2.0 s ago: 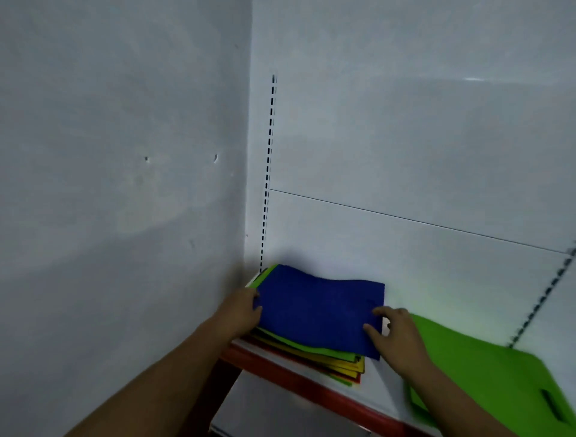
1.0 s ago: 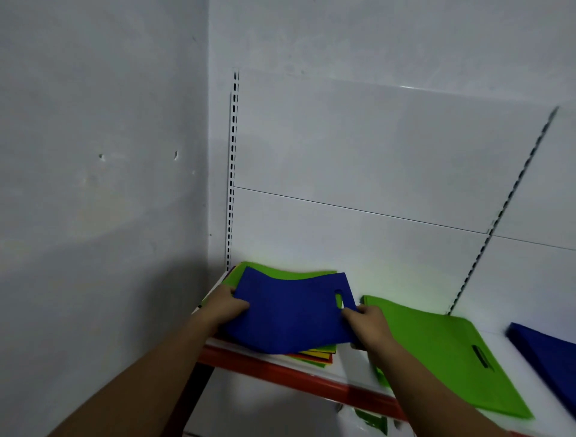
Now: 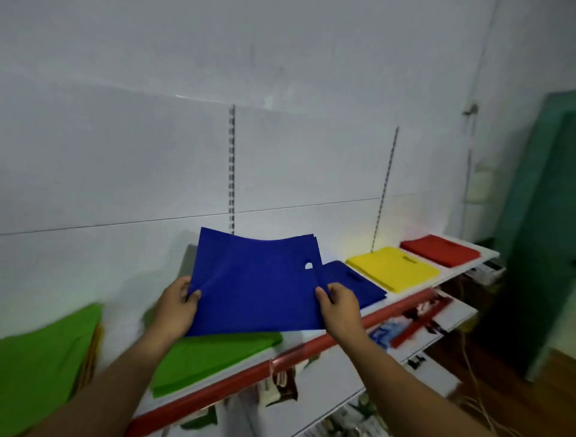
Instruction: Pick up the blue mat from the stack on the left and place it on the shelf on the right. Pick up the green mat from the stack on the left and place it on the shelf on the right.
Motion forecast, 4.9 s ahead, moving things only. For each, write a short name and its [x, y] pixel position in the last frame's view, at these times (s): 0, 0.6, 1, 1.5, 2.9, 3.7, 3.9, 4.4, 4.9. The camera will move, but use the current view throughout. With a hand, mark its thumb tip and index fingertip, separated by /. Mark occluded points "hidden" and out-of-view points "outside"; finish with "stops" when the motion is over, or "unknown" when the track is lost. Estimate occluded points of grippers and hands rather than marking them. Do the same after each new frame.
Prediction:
blue mat with handle slot: [256, 285] [459, 292] [432, 271] [337, 280] [308, 289] stops
green mat with handle slot: [40, 374] [40, 374] [40, 374] [40, 374] [40, 374] [40, 374] [40, 374] [40, 374] [21, 389]
left hand: [196, 292]/[203, 286] [410, 277]/[415, 273] [390, 262]/[396, 258] [319, 277]/[322, 273] [317, 278]/[304, 277] outside unknown
right hand: [319, 289]/[324, 305] [552, 318]/[547, 325] [502, 280]/[497, 286] [394, 270]/[393, 276] [378, 267]/[373, 265] [167, 377]/[163, 383] outside outside [75, 338]/[77, 324]

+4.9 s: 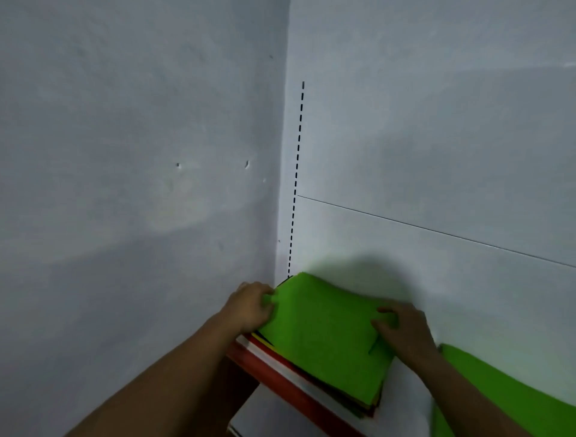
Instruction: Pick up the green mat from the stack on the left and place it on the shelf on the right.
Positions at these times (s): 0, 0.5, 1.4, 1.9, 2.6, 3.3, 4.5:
green mat with handle slot: [328, 333] [350, 345] [344, 353] [348, 338] [467, 356] outside outside
left hand: [274, 304]/[273, 293] [288, 312]/[292, 299] [290, 296]/[291, 289] [295, 290]/[304, 284] [395, 294]/[396, 298] [467, 385]/[458, 382] [473, 398]/[455, 370]
right hand: [374, 327]/[379, 314] [388, 331]/[427, 333] [397, 345]/[394, 354] [406, 326]/[412, 335] outside outside outside

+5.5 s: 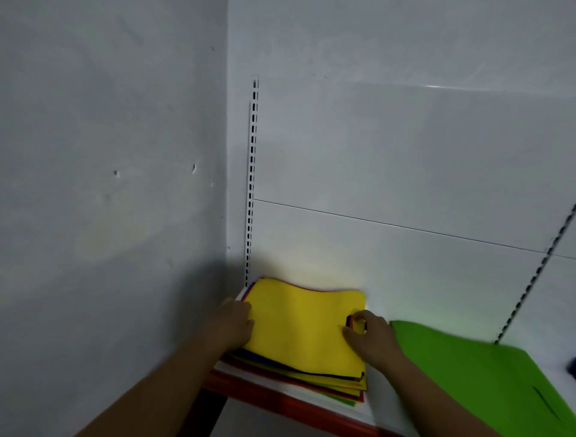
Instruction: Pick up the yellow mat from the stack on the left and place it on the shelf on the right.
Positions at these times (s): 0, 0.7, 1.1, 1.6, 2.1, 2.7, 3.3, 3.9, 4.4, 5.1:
yellow mat with handle slot: [301, 328] [321, 328] [319, 322] [319, 302] [503, 365] hidden hidden outside outside outside
left hand: [253, 320]/[246, 316] [271, 309]/[273, 302] [266, 317]/[254, 294] [265, 287]/[269, 278] [440, 320]/[441, 314] outside outside outside outside outside
right hand: [342, 328]/[352, 320] [367, 325]/[367, 327] [370, 319]/[374, 327] [388, 304]/[384, 313] outside unknown

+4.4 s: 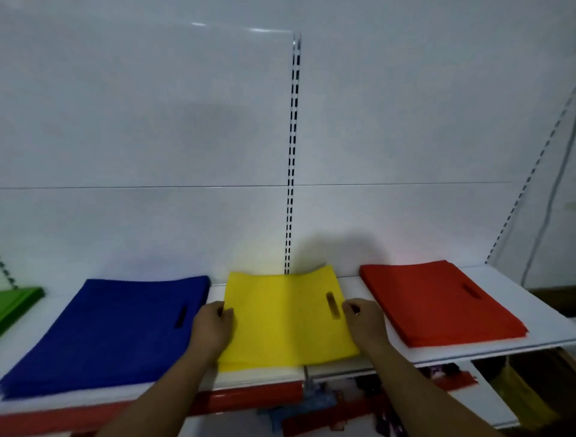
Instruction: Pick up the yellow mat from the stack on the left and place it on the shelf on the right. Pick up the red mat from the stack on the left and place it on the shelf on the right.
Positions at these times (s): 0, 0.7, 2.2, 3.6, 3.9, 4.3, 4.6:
left hand: [228, 312]/[222, 328] [231, 314]/[227, 324] outside outside outside outside outside
right hand: [346, 306]/[340, 312] [348, 303]/[343, 308] outside outside outside outside outside

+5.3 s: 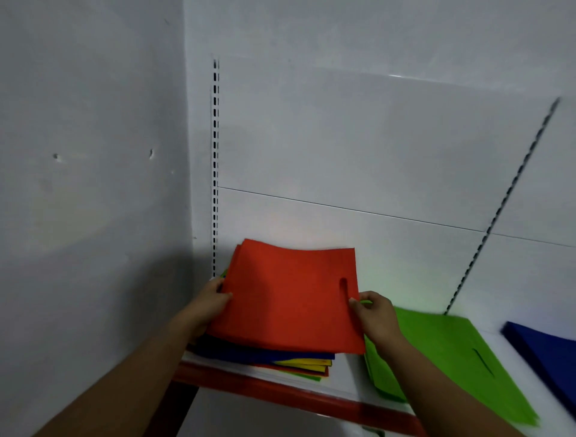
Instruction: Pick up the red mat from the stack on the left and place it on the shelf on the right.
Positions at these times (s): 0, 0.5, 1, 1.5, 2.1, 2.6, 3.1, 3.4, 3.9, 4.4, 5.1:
red mat with handle slot: [291, 298] [292, 313] [298, 275] [463, 303] outside hidden hidden outside outside outside outside
left hand: [230, 295]/[238, 282] [238, 292]/[240, 292] [234, 264]/[236, 264] [382, 276]/[383, 279] outside outside outside outside outside outside outside
right hand: [351, 298]/[352, 303] [351, 300]/[348, 317] [364, 272]/[360, 286] [562, 317]/[550, 329] unknown

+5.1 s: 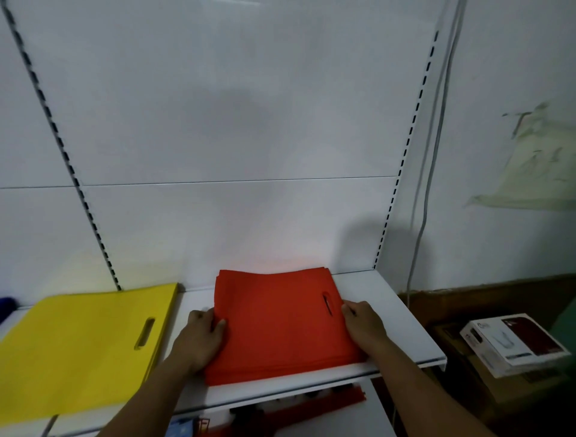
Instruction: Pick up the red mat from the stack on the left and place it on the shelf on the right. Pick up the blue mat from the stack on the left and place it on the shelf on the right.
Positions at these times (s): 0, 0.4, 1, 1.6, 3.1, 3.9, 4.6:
red mat with handle slot: [281, 322] [278, 322] [247, 351] hidden hidden hidden hidden
left hand: [223, 318]/[219, 314] [219, 315]/[208, 313] [17, 288]/[23, 287] unknown
right hand: [345, 303]/[337, 307] [347, 303]/[344, 306] [151, 269]/[164, 269] outside outside outside outside

